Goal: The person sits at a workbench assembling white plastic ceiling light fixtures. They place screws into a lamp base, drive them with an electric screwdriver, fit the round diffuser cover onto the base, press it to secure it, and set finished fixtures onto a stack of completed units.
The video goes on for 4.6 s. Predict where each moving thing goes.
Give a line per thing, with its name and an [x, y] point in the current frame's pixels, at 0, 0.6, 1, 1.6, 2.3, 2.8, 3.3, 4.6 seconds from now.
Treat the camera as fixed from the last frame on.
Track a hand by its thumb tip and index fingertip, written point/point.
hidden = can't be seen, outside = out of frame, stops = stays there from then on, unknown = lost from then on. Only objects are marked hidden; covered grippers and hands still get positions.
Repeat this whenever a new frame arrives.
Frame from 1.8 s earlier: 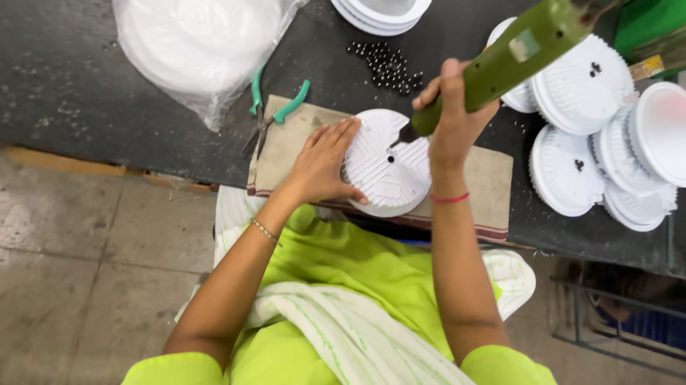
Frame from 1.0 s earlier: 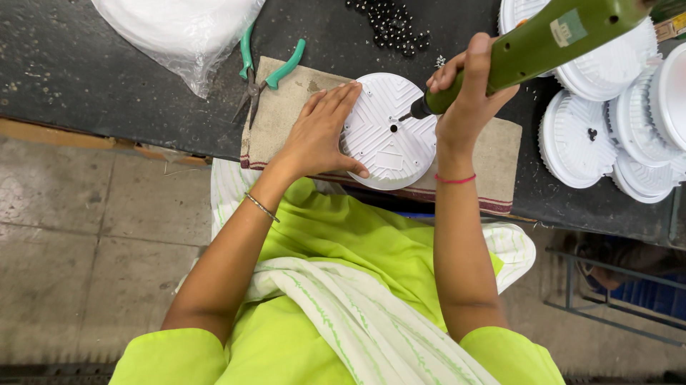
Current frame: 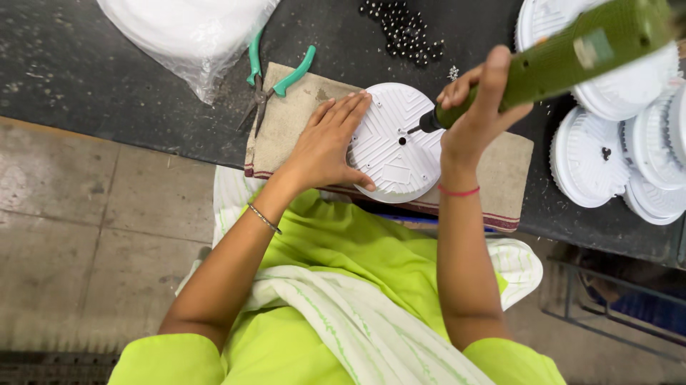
green electric screwdriver: [547, 66] [622, 167] [626, 224] [620, 209] [596, 198] [589, 203] [585, 199] [550, 107]
small black cable clip: hidden hidden hidden hidden [432, 127] [426, 142] [421, 144] [410, 144]
left hand: [370, 191]/[365, 95] [360, 70]/[365, 63] [395, 31]/[400, 27] [399, 32]/[401, 33] [405, 123]/[412, 117] [405, 141]/[406, 136] [393, 144]/[407, 135] [388, 163]/[403, 139]
right hand: [497, 52]/[483, 71] [617, 140]/[627, 139] [606, 195]/[632, 197] [582, 183]/[599, 189] [573, 176]/[607, 173] [566, 186]/[611, 174] [557, 181]/[603, 171] [493, 89]/[494, 96]

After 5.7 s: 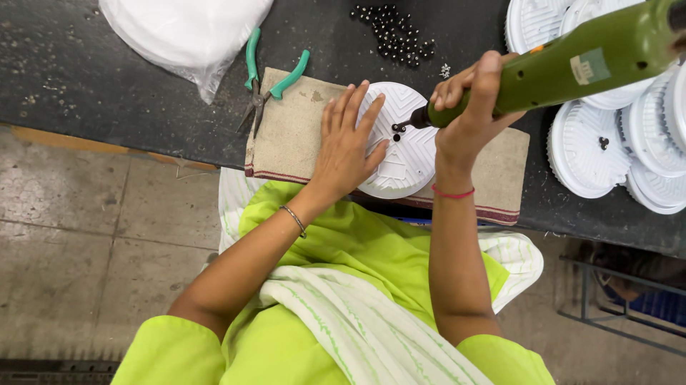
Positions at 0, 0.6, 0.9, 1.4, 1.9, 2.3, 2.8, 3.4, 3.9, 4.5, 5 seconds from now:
green electric screwdriver: [552, 73] [516, 59] [495, 47] [501, 46] [595, 76] [628, 68] stops
white ribbed lamp base: [391, 139] [391, 139] [391, 139] [391, 139] [391, 139] [391, 139] [345, 111] [396, 162] [408, 140] stops
small black cable clip: [399, 127] [399, 127] [399, 127] [399, 127] [399, 127] [399, 127] [380, 109] hidden hidden hidden hidden
left hand: [386, 143]/[381, 94] [386, 143]/[372, 91] [387, 143]/[373, 89] [387, 141]/[374, 83] [350, 208]/[354, 204] [335, 199]/[342, 201] [325, 165]/[319, 129] [339, 191]/[352, 183] [355, 145]/[359, 139] outside outside
right hand: [488, 61]/[485, 75] [485, 61]/[479, 77] [476, 68]/[479, 79] [464, 55]/[464, 68] [553, 95]/[492, 76] [456, 126]/[438, 123] [454, 135]/[433, 133] [445, 156]/[448, 138] [454, 154]/[467, 136] [485, 139]/[486, 137] [480, 142]/[479, 138]

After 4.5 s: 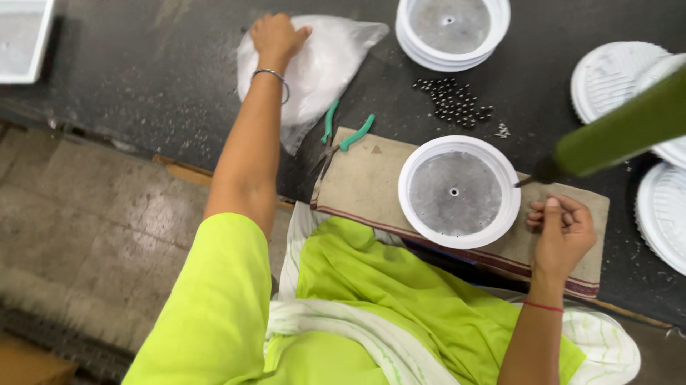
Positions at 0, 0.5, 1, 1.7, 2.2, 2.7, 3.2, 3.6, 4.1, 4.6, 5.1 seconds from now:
round translucent diffuser cover: hidden [294, 43] outside [399, 189] [397, 199] [404, 210] [416, 229] [428, 231] [433, 228] [456, 200] [458, 194]
left hand: [311, 25]/[284, 18] outside/[265, 2] outside [342, 179]/[344, 164] [340, 184]/[344, 172] [354, 198]/[355, 172] [366, 213]/[372, 198] [377, 219]/[382, 205] [383, 215]/[391, 193] [408, 202]/[410, 171] [412, 205]/[414, 172]
right hand: [551, 200]/[553, 198] [546, 202]/[545, 198] [557, 205]/[557, 200] [450, 212]/[460, 199] [443, 226]/[465, 202] [456, 246]/[463, 231] [465, 255]/[473, 235] [477, 267]/[484, 253] [480, 263]/[490, 246] [508, 224]/[518, 210] [509, 218]/[520, 204]

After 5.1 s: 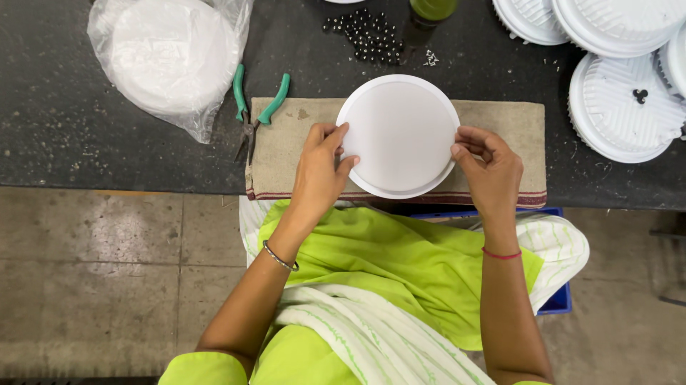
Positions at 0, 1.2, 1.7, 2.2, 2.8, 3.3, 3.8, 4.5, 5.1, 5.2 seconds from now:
white ribbed lamp base: [399, 137] [392, 151] [378, 177] [375, 181] [369, 185] [365, 185] [365, 186] stops
round translucent diffuser cover: [399, 136] [392, 150] [381, 187] [375, 198] [369, 208] [366, 208] [366, 210] [362, 217] stops
small black cable clip: hidden hidden hidden [380, 160] [375, 164] [371, 165] stops
left hand: [355, 160]/[347, 124] [363, 123]/[332, 118] [355, 193]/[348, 150] [357, 201]/[371, 182] [358, 210]/[364, 191] [352, 210]/[359, 193] [345, 212]/[358, 195] [340, 218]/[352, 204] stops
right hand: [454, 147]/[461, 129] [451, 177]/[449, 153] [431, 199]/[457, 156] [395, 198]/[394, 177] [385, 208]/[382, 185] [380, 209]/[378, 184] [377, 210]/[378, 185] [377, 216]/[372, 195] stops

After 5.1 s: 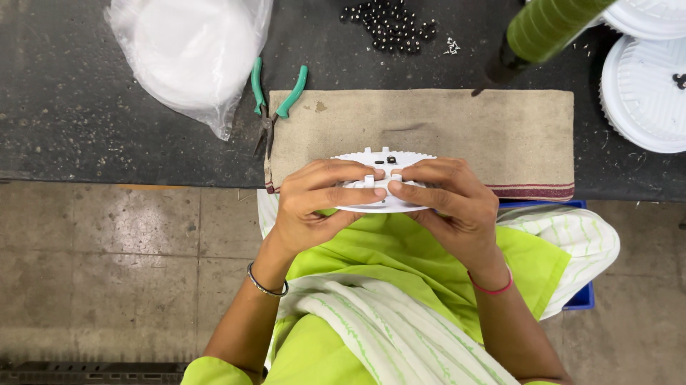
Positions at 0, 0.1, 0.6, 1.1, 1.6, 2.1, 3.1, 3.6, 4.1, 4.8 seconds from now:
white ribbed lamp base: [385, 181] [384, 180] [384, 181] [386, 179] [371, 121] [361, 117] [422, 177] [422, 187] [415, 195] [421, 196]
round translucent diffuser cover: [385, 209] [385, 209] [384, 209] [386, 206] [374, 131] [362, 125] [423, 193] [422, 208] hidden hidden
small black cable clip: [391, 159] [391, 160] [390, 159] [392, 157] hidden hidden [418, 157] [424, 167] [431, 174] [435, 174]
left hand: [363, 209]/[376, 194] [364, 209]/[378, 194] [360, 210]/[378, 195] [366, 207]/[382, 192] [352, 122]/[346, 100] [339, 111]/[331, 86] [398, 193]/[419, 181] [402, 207]/[419, 181] [421, 220]/[445, 190] [430, 220]/[458, 190]
right hand: [399, 207]/[397, 184] [399, 206]/[397, 185] [399, 208]/[397, 185] [401, 203]/[399, 181] [400, 158]/[459, 102] [386, 165]/[435, 114] [453, 54]/[447, 47] [479, 171]/[476, 157] [475, 223]/[468, 210] [486, 213]/[481, 205]

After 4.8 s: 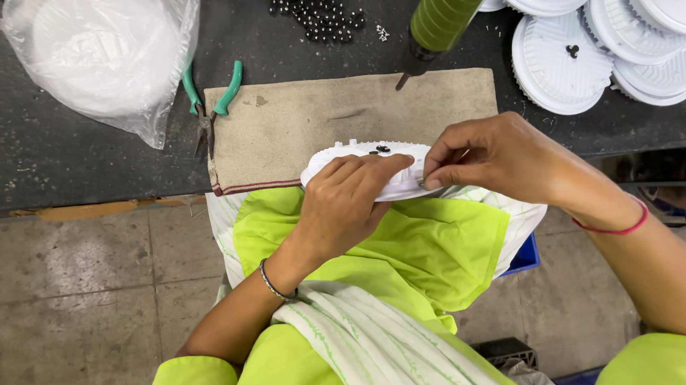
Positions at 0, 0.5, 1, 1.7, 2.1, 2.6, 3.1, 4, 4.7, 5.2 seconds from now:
green electric screwdriver: [442, 24] [442, 24] [442, 24] [442, 24] [442, 24] [442, 24] [442, 24] [574, 71] [575, 71] [571, 48]
white ribbed lamp base: [373, 171] [373, 170] [372, 170] [374, 167] [373, 168] [373, 165] [371, 151] [371, 142] [372, 143] [373, 131]
tiny silver screw: [421, 183] [421, 180] [413, 177] [409, 173] [408, 176] [407, 171] [383, 153] [384, 144] [383, 144] hidden
left hand: [385, 195]/[405, 159] [384, 193]/[404, 159] [377, 192]/[400, 163] [374, 189]/[397, 165] [375, 188]/[394, 166] [372, 184]/[398, 165] [362, 167]/[375, 145] [360, 160]/[373, 134] [362, 162]/[374, 134] [370, 149]/[361, 91]
right hand: [434, 180]/[429, 173] [432, 175]/[428, 167] [425, 176]/[421, 170] [421, 169]/[419, 163] [421, 170]/[419, 164] [418, 168]/[416, 160] [472, 7]/outside [576, 30]/[550, 86] [549, 39]/[531, 92] [513, 25]/[518, 54]

